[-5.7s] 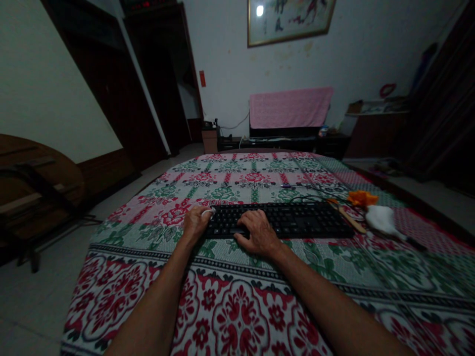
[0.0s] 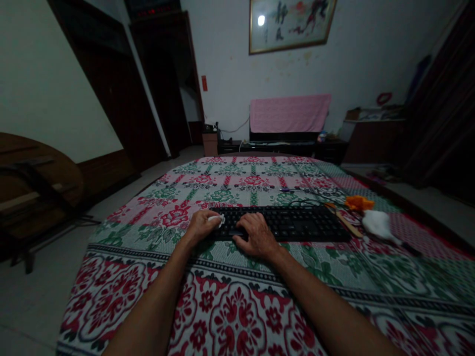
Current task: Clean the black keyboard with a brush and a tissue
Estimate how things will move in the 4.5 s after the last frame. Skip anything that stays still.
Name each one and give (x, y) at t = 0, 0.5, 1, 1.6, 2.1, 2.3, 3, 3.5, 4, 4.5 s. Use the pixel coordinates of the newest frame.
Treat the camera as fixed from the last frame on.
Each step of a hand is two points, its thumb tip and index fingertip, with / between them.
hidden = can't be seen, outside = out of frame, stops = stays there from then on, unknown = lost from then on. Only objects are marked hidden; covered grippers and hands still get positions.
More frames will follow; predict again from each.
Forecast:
crumpled white tissue: (220, 221) (223, 223) (225, 224) (223, 227) (222, 228) (223, 230) (216, 230) (209, 227) (203, 224) (205, 228)
left hand: (221, 218)/(221, 220) (223, 223)/(224, 222) (223, 223)/(225, 223) (223, 227)/(225, 229) (223, 227)/(224, 229) (223, 232)/(225, 230) (216, 232)/(218, 233) (211, 227)/(212, 231) (205, 224)/(203, 227) (209, 229)/(207, 230)

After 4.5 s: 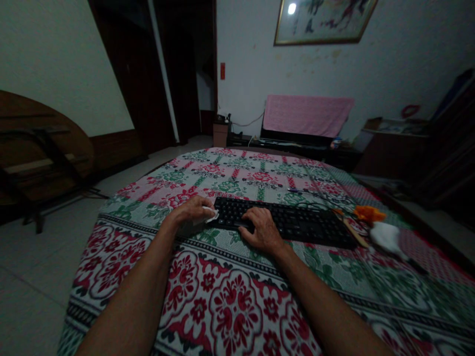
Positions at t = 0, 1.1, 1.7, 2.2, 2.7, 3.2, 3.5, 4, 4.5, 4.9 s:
crumpled white tissue: (212, 215) (220, 212) (225, 215) (232, 209) (244, 209) (253, 205) (241, 201) (236, 203) stops
left hand: (216, 216)/(213, 217) (220, 210)/(219, 212) (226, 214)/(225, 216) (237, 207)/(235, 208) (234, 199)/(237, 197) (229, 207)/(235, 202) stops
right hand: (242, 228)/(243, 220) (242, 228)/(243, 221) (242, 228)/(244, 221) (239, 220)/(239, 215) (253, 203)/(250, 205) (255, 204)/(252, 204) (245, 203)/(240, 199) (239, 203)/(236, 205) (244, 204)/(242, 207) (241, 204)/(237, 205)

